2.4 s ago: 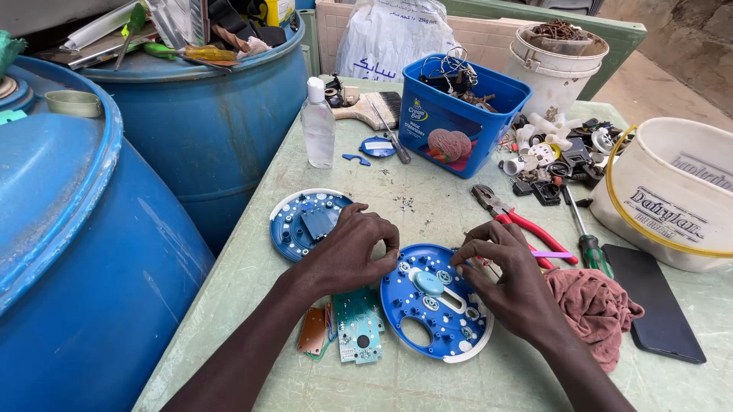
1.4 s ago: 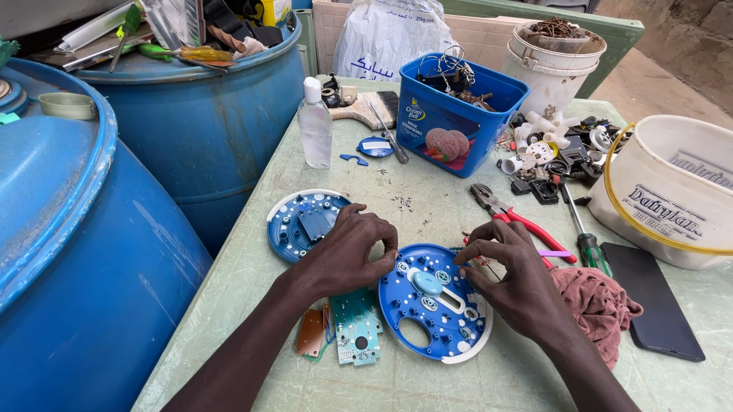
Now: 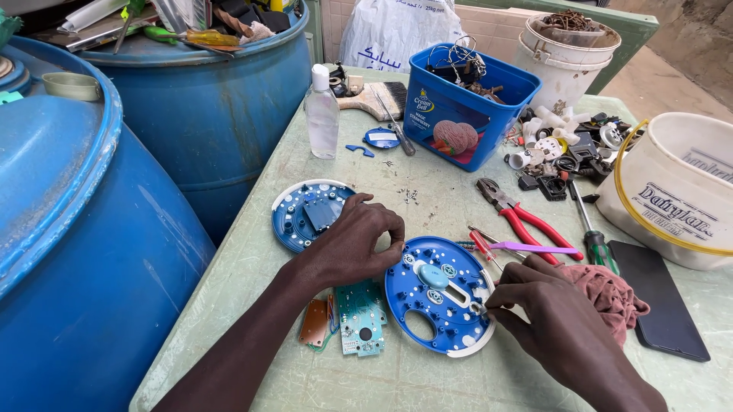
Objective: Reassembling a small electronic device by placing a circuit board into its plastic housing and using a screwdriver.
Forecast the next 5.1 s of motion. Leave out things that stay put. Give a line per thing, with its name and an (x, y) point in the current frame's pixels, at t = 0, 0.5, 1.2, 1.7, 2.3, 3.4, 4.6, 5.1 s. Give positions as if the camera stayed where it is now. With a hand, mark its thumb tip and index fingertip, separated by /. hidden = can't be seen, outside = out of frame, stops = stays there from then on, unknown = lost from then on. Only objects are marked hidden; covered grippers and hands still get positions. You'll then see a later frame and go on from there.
left hand: (402, 246)/(398, 254) (403, 245)/(399, 253) (403, 244)/(399, 253) (403, 246)/(399, 252) (397, 250)/(396, 255) (391, 237)/(389, 241) (341, 159)/(343, 166) (363, 180)/(361, 181)
right hand: (486, 313)/(490, 316) (478, 303)/(471, 306) (482, 310)/(470, 308) (494, 308)/(473, 312) (495, 286)/(479, 279) (491, 304)/(483, 276) (500, 291)/(488, 271) (466, 293)/(457, 276)

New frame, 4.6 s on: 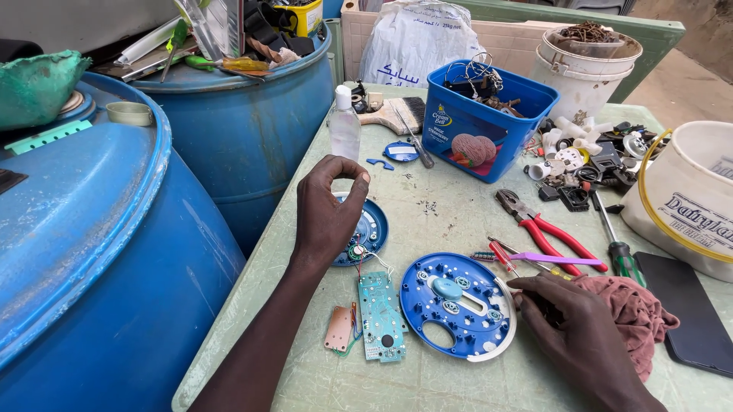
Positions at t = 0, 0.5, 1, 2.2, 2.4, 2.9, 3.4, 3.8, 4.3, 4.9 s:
light blue oval button: (447, 287) (447, 287) (440, 286) (456, 274) (456, 270) (459, 260) (452, 262) (454, 255) (456, 248) (458, 275)
left hand: (363, 175)/(365, 182) (383, 194)/(382, 195) (413, 240)/(409, 244) (444, 275)/(459, 254) (447, 268)/(461, 258) (447, 273)/(457, 249) (452, 279)/(463, 239) (456, 278)/(455, 242) (459, 260)/(467, 234) (438, 232)/(459, 227)
right hand: (518, 301)/(506, 282) (484, 303)/(475, 286) (436, 298)/(441, 282) (460, 284)/(455, 274) (466, 279)/(450, 265) (465, 273)/(462, 244) (471, 266)/(458, 246) (462, 267)/(458, 257) (467, 266)/(470, 234) (459, 299)/(458, 271)

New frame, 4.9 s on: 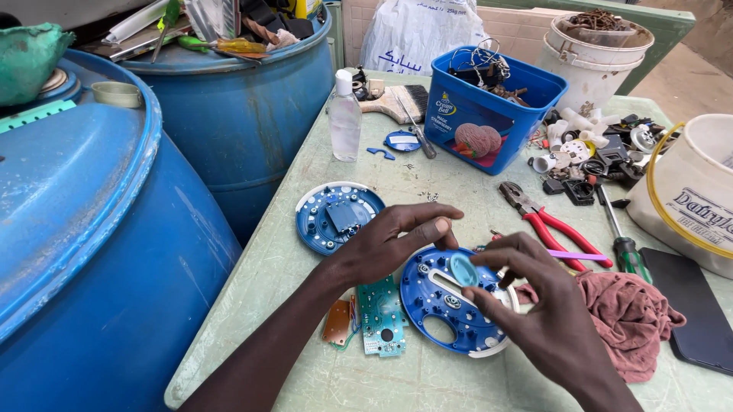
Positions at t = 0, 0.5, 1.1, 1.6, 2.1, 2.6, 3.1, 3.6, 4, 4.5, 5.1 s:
light blue oval button: (463, 270) (439, 325) stops
green circuit board: (380, 316) (380, 316) (380, 316) (380, 316) (380, 316) (380, 316) (372, 304) (376, 303) (375, 306) (373, 308) (370, 330)
small copper-brown circuit board: (337, 322) (337, 322) (337, 322) (337, 322) (337, 322) (337, 322) (337, 322) (337, 317) (338, 324) (337, 331) (339, 370)
blue round housing half with battery compartment: (340, 219) (340, 219) (340, 219) (340, 219) (340, 219) (340, 219) (340, 219) (340, 219) (340, 219) (342, 222) (330, 240)
left hand: (445, 225)/(467, 220) (446, 239)/(452, 209) (444, 243)/(454, 213) (442, 247)/(454, 221) (436, 231)/(451, 212) (372, 164)/(383, 147) (372, 162)/(382, 147) (377, 166)/(387, 151) (340, 183)/(350, 176) (295, 210)/(299, 208) (289, 229)/(283, 237)
right hand: (465, 295)/(464, 266) (441, 343)/(439, 311) (445, 350)/(440, 323) (446, 354)/(443, 318) (438, 355)/(441, 330) (377, 366)/(398, 316) (367, 350)/(400, 309) (368, 348)/(399, 316) (369, 353)/(397, 320) (370, 354)/(374, 345) (383, 348)/(394, 372)

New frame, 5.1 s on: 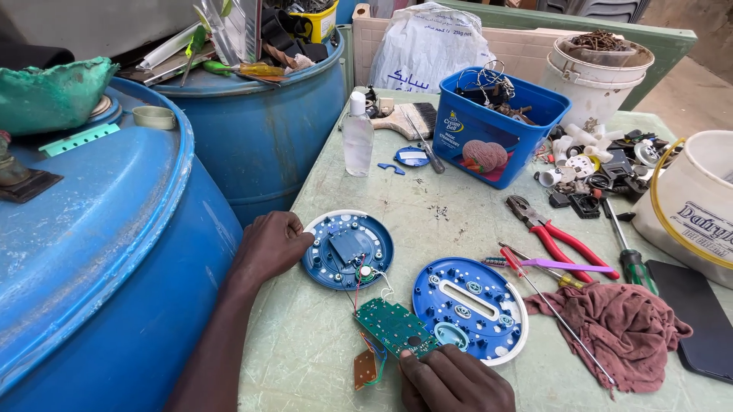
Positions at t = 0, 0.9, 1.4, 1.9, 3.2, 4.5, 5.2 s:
green circuit board: (396, 328) (448, 327) (452, 326) (465, 324) (492, 268) (479, 280) (478, 289)
small copper-brown circuit board: (365, 367) (431, 379) (434, 377) (445, 375) (464, 300) (458, 315) (464, 325)
blue round housing half with battery compartment: (347, 250) (361, 266) (362, 268) (364, 270) (412, 217) (406, 223) (407, 229)
left hand: (310, 238)/(304, 246) (323, 249)/(328, 246) (326, 250)/(328, 247) (327, 250)/(328, 247) (370, 209)/(369, 208) (369, 211)/(359, 217) (370, 222)/(357, 227)
right hand: (404, 349)/(414, 373) (467, 354)/(471, 363) (471, 355)/(473, 361) (487, 356)/(484, 352) (505, 296)/(508, 295) (500, 308)/(503, 309) (506, 331)/(504, 326)

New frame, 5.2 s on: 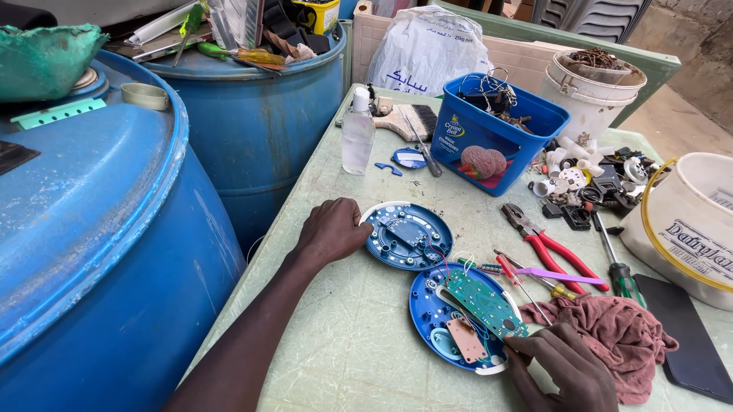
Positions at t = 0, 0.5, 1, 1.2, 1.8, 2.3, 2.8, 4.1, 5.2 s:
small copper-brown circuit board: (466, 340) (467, 344) (470, 344) (471, 344) (468, 344) (468, 345) (467, 347) (481, 340) (468, 349)
blue round housing half with slot: (463, 317) (463, 317) (463, 317) (463, 317) (463, 317) (463, 317) (463, 317) (477, 321) (478, 320)
left hand: (368, 226)/(355, 230) (365, 227)/(356, 231) (373, 227)/(359, 225) (374, 227)/(360, 224) (374, 228)/(360, 225) (374, 228)/(359, 225) (370, 226)/(360, 226) (494, 351)/(490, 300) (449, 324)/(465, 307)
right hand: (507, 346)/(505, 341) (491, 347)/(500, 302) (499, 339)/(508, 293) (501, 339)/(506, 291) (492, 339)/(495, 293) (490, 341)/(493, 296) (489, 345)/(488, 299) (503, 336)/(504, 287) (490, 349)/(501, 295)

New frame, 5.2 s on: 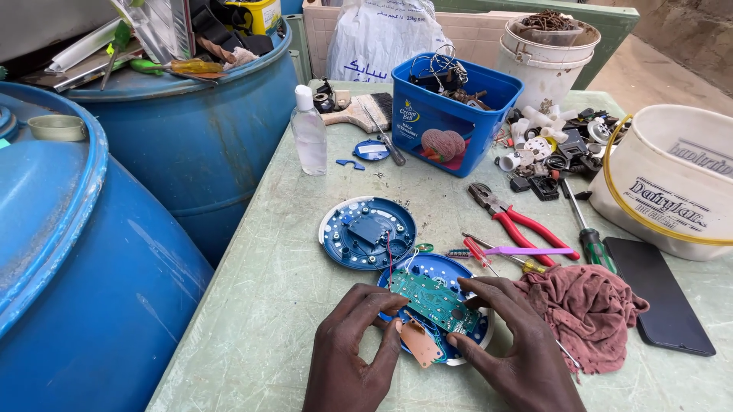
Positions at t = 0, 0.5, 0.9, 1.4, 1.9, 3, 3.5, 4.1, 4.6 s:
left hand: (394, 322)/(409, 302) (391, 322)/(403, 298) (383, 324)/(388, 292) (388, 325)/(393, 307) (388, 325)/(394, 308) (389, 325)/(396, 308) (389, 325)/(396, 308) (388, 326)/(395, 308) (413, 330)/(413, 296)
right hand: (447, 338)/(454, 281) (456, 333)/(453, 282) (457, 337)/(460, 291) (461, 331)/(462, 284) (457, 339)/(453, 305) (457, 334)/(457, 311) stops

